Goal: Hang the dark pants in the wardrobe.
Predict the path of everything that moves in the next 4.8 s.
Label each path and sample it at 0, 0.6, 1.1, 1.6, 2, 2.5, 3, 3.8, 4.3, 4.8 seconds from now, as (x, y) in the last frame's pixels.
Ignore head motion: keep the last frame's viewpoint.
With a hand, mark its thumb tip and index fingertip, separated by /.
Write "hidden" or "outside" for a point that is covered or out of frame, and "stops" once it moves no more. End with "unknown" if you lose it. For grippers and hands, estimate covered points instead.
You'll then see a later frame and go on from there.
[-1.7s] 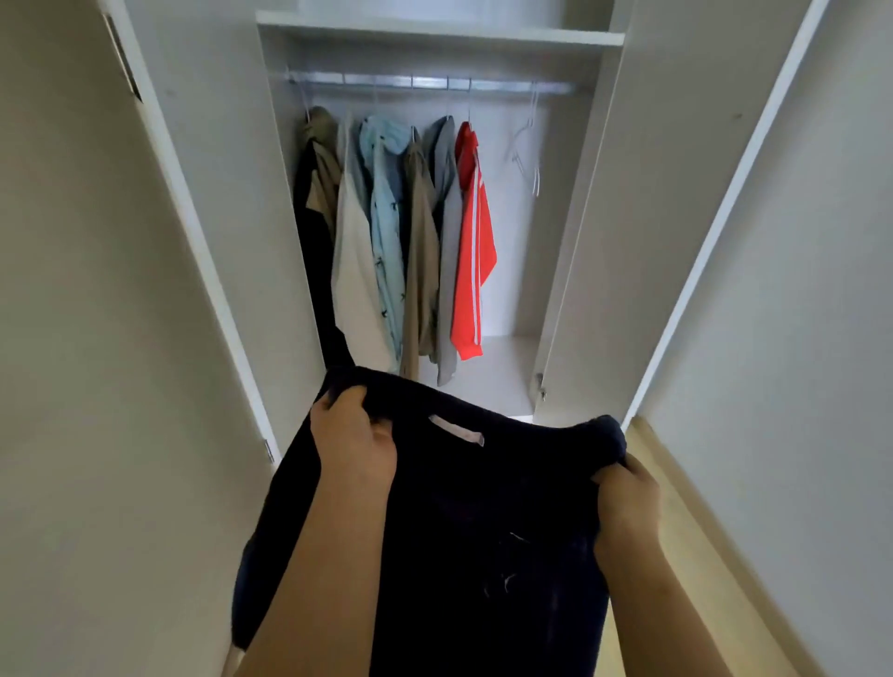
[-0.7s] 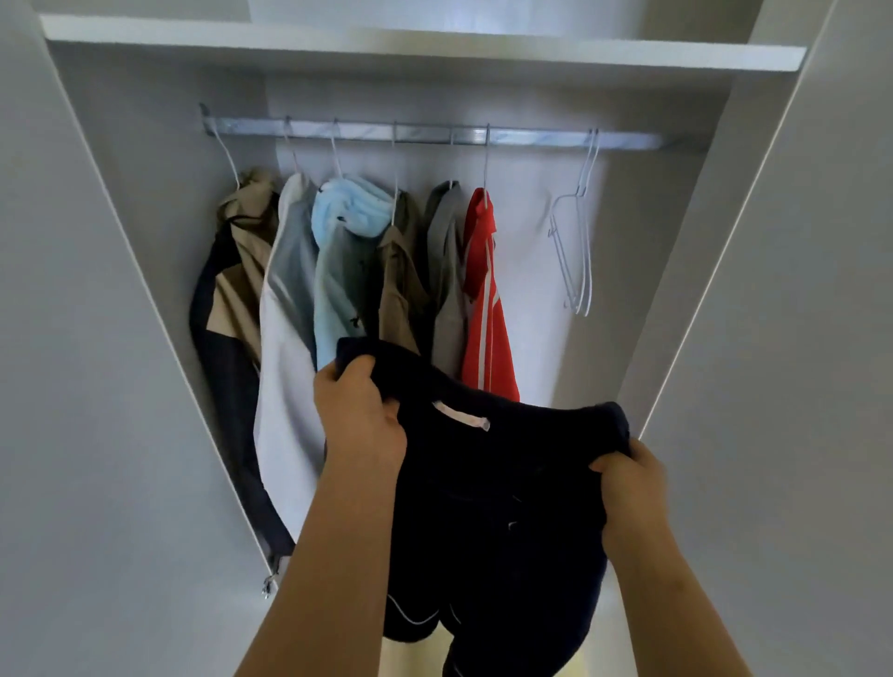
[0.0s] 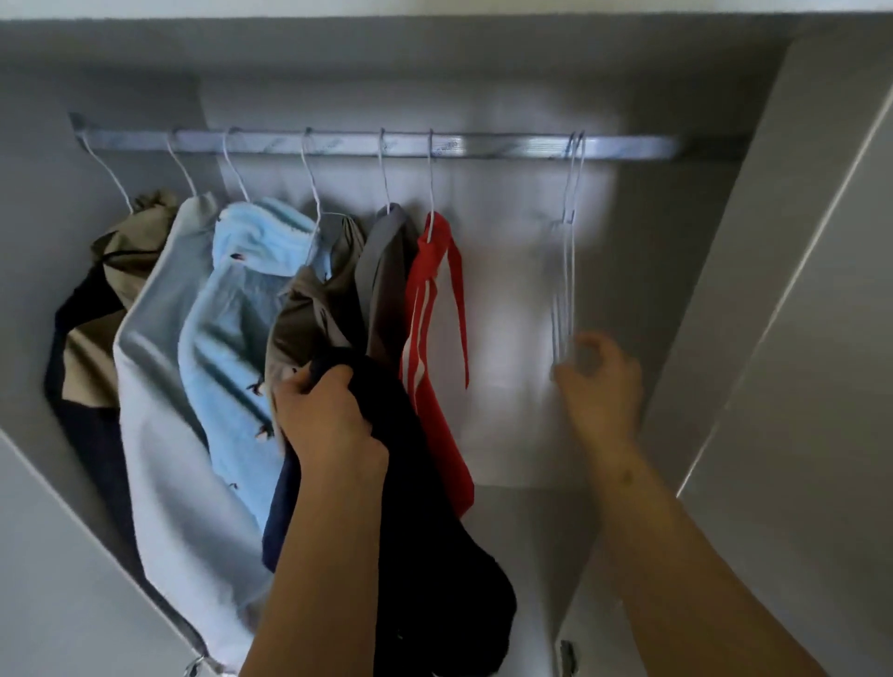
dark navy garment with white piping: (419, 551) (423, 476) (393, 471) (362, 545) outside outside outside outside outside outside
white wire hanger: (567, 286) (565, 271) (533, 243) (526, 328) (555, 528) outside outside outside outside (479, 675)
left hand: (343, 371)/(340, 357) (344, 324)/(334, 311) (336, 314)/(330, 304) (325, 375)/(326, 358) (304, 500)/(301, 471) (304, 662)/(308, 642) (157, 661)/(145, 666) (151, 672)/(179, 621) outside outside
right hand: (560, 365)/(571, 333) (583, 325)/(585, 292) (567, 289)/(568, 266) (546, 418)/(551, 459) (541, 583)/(582, 638) outside outside outside (430, 668)/outside outside

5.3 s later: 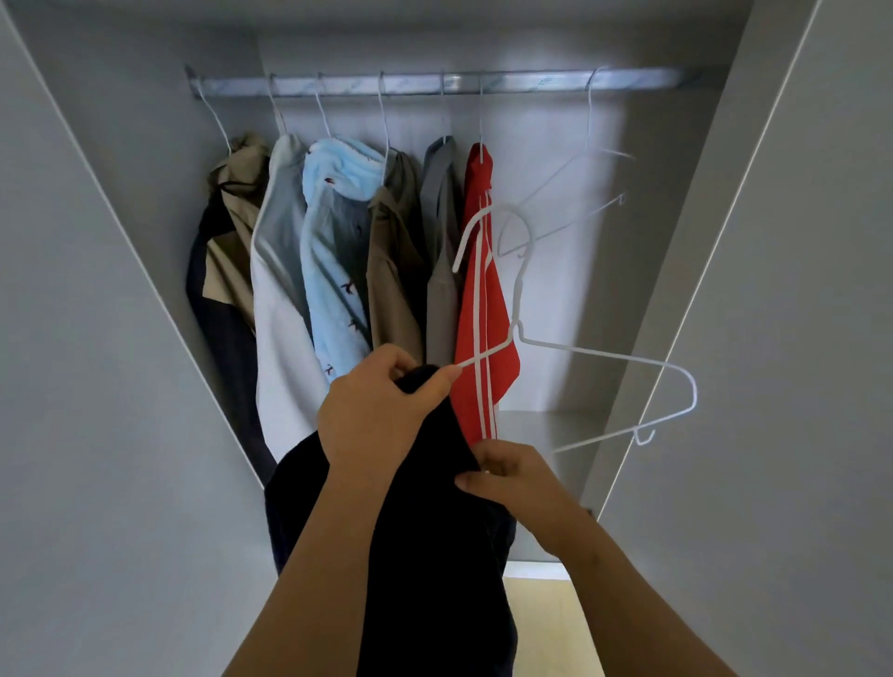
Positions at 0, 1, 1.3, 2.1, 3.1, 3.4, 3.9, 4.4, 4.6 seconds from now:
dark navy garment with white piping: (426, 537) (409, 531) (405, 526) (390, 548) (451, 524) (465, 544) (452, 522) (446, 529) (465, 549)
white wire hanger: (523, 391) (435, 416) (434, 414) (409, 435) (487, 412) (484, 424) (489, 400) (485, 412) (505, 436)
left hand: (454, 358)/(417, 378) (369, 394)/(319, 411) (363, 402)/(327, 413) (384, 405)/(335, 407) (394, 396)/(371, 393) (433, 400)/(421, 412) (421, 363)/(409, 371) (432, 382)/(417, 389) (456, 406)/(443, 408)
right hand: (448, 469)/(448, 470) (580, 496)/(558, 482) (603, 488)/(578, 470) (611, 501)/(572, 470) (558, 407)/(571, 414) (558, 418)/(565, 415) (634, 419)/(603, 375) (486, 385)/(515, 414) (499, 415)/(517, 439)

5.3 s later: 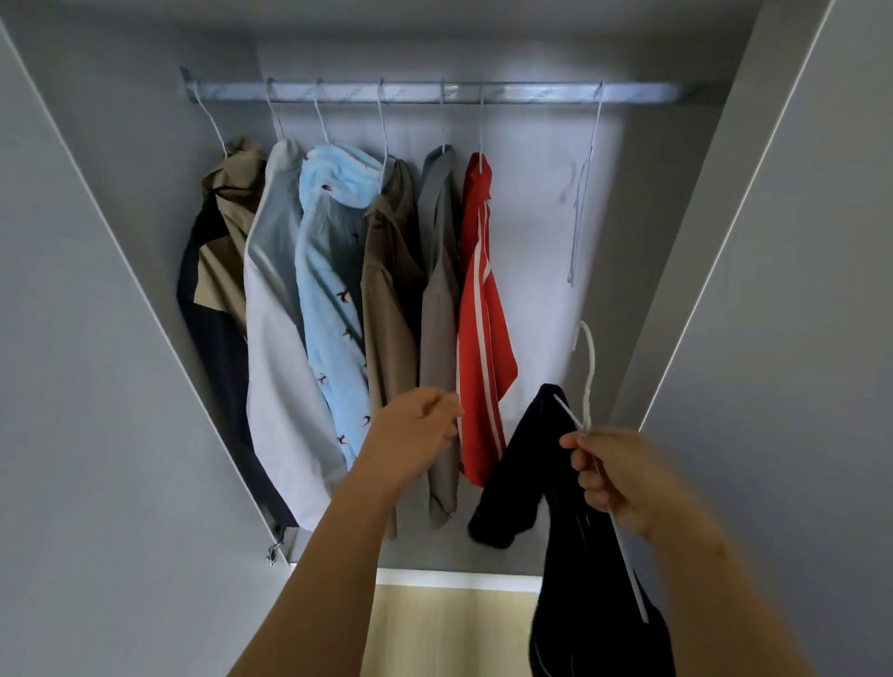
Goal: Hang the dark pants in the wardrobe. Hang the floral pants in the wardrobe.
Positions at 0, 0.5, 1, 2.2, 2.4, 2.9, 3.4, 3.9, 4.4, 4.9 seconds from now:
dark navy garment with white piping: (579, 558) (563, 488) (534, 371) (523, 319) (516, 333) (508, 340) (508, 340) (508, 340) hidden hidden
white wire hanger: (586, 468) (574, 382) (547, 254) (503, 183) (501, 179) (509, 199) (509, 199) hidden hidden hidden
left hand: (449, 386)/(464, 407) (482, 323)/(493, 335) (490, 196)/(495, 198) (476, 199)/(479, 181) (479, 210)/(480, 196) (495, 387)/(501, 380) (466, 598)/(472, 600) outside unknown
right hand: (574, 437)/(559, 445) (559, 343)/(542, 347) (535, 231)/(524, 229) (509, 170)/(505, 167) (512, 192)/(505, 189) (523, 405)/(515, 405) (511, 644)/(509, 646) outside unknown

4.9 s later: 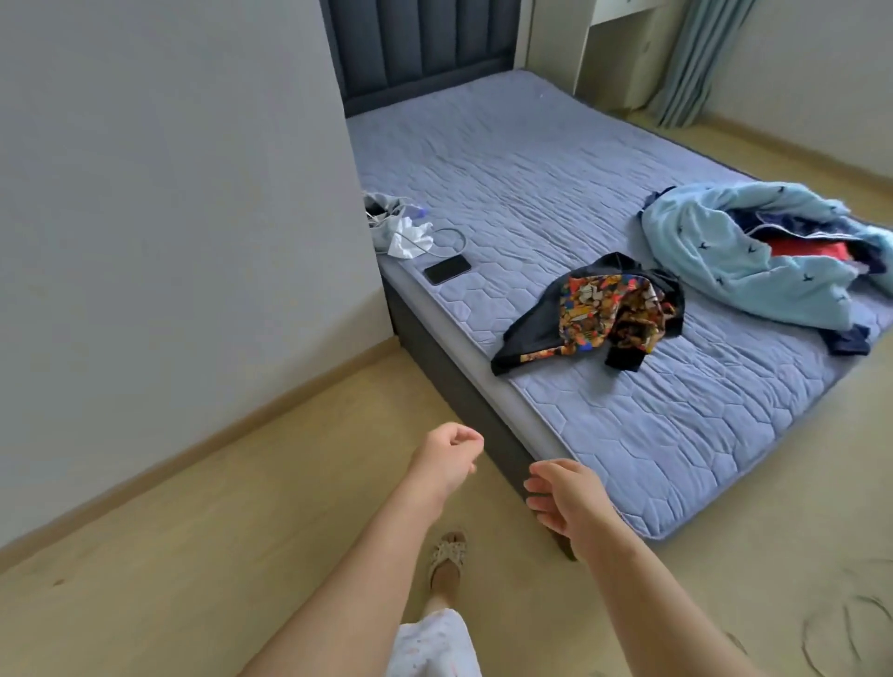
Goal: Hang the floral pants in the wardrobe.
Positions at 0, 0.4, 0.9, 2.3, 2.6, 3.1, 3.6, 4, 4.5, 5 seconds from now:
black garment with colorful floral print: (593, 314) (593, 314) (593, 314) (595, 272) (605, 249) (597, 284) (552, 277) (522, 288) (552, 254) (448, 257)
left hand: (474, 441)/(483, 441) (482, 340)/(492, 338) (503, 317)/(507, 322) (530, 297)/(537, 291) (570, 253)/(573, 240) (583, 184)/(590, 212) (546, 207)/(551, 212) (529, 236)/(556, 212) (505, 181)/(501, 204) (422, 234)/(421, 239)
right hand: (534, 473)/(529, 475) (538, 379)/(531, 376) (552, 345)/(545, 348) (573, 329)/(570, 327) (608, 275)/(591, 284) (631, 231)/(622, 225) (576, 219)/(564, 211) (574, 221)/(570, 213) (545, 224)/(513, 202) (489, 197)/(475, 231)

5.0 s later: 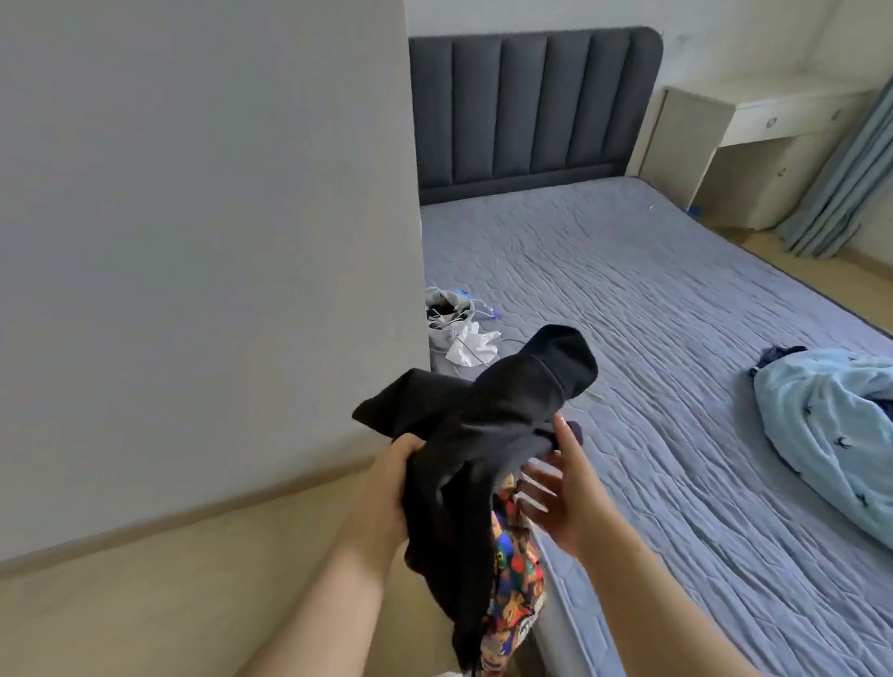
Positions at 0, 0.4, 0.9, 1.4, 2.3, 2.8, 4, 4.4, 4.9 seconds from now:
black garment with colorful floral print: (474, 468) (213, 602) outside outside outside outside outside outside outside
left hand: (441, 451)/(438, 458) (171, 534)/(159, 498) outside outside outside outside outside outside outside
right hand: (542, 413)/(516, 449) (237, 532)/(221, 540) outside outside outside outside outside outside outside

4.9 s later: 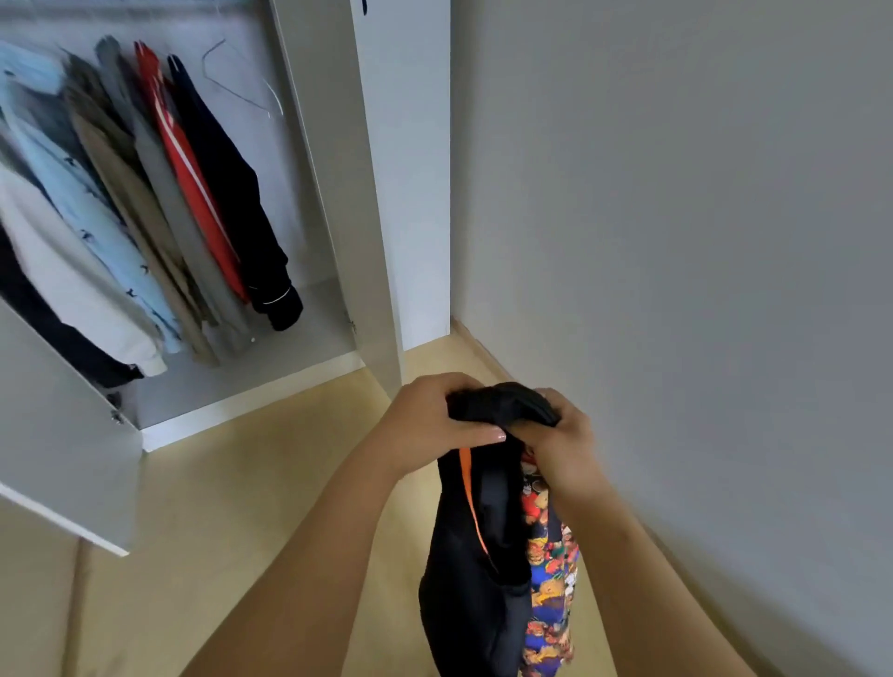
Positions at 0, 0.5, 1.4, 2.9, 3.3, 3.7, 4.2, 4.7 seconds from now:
white wire hanger: (240, 77) (240, 77) (240, 77) (240, 77) (236, 69) (218, 63) (273, 145) (272, 181)
black garment with colorful floral print: (498, 537) (419, 445) (216, 244) (148, 113) (151, 124) (158, 130) (211, 180) (238, 248)
left hand: (503, 431)/(494, 403) (343, 412)/(342, 412) (108, 179)/(113, 178) (103, 58)/(104, 47) (102, 61)/(105, 53) (110, 65)/(113, 57) (172, 125)/(172, 118) (210, 183)/(215, 192)
right hand: (503, 422)/(505, 410) (456, 340)/(452, 321) (280, 228)/(277, 210) (230, 70)/(235, 83) (224, 68)/(216, 67) (215, 56)/(211, 57) (263, 146)/(262, 141) (271, 162)/(274, 167)

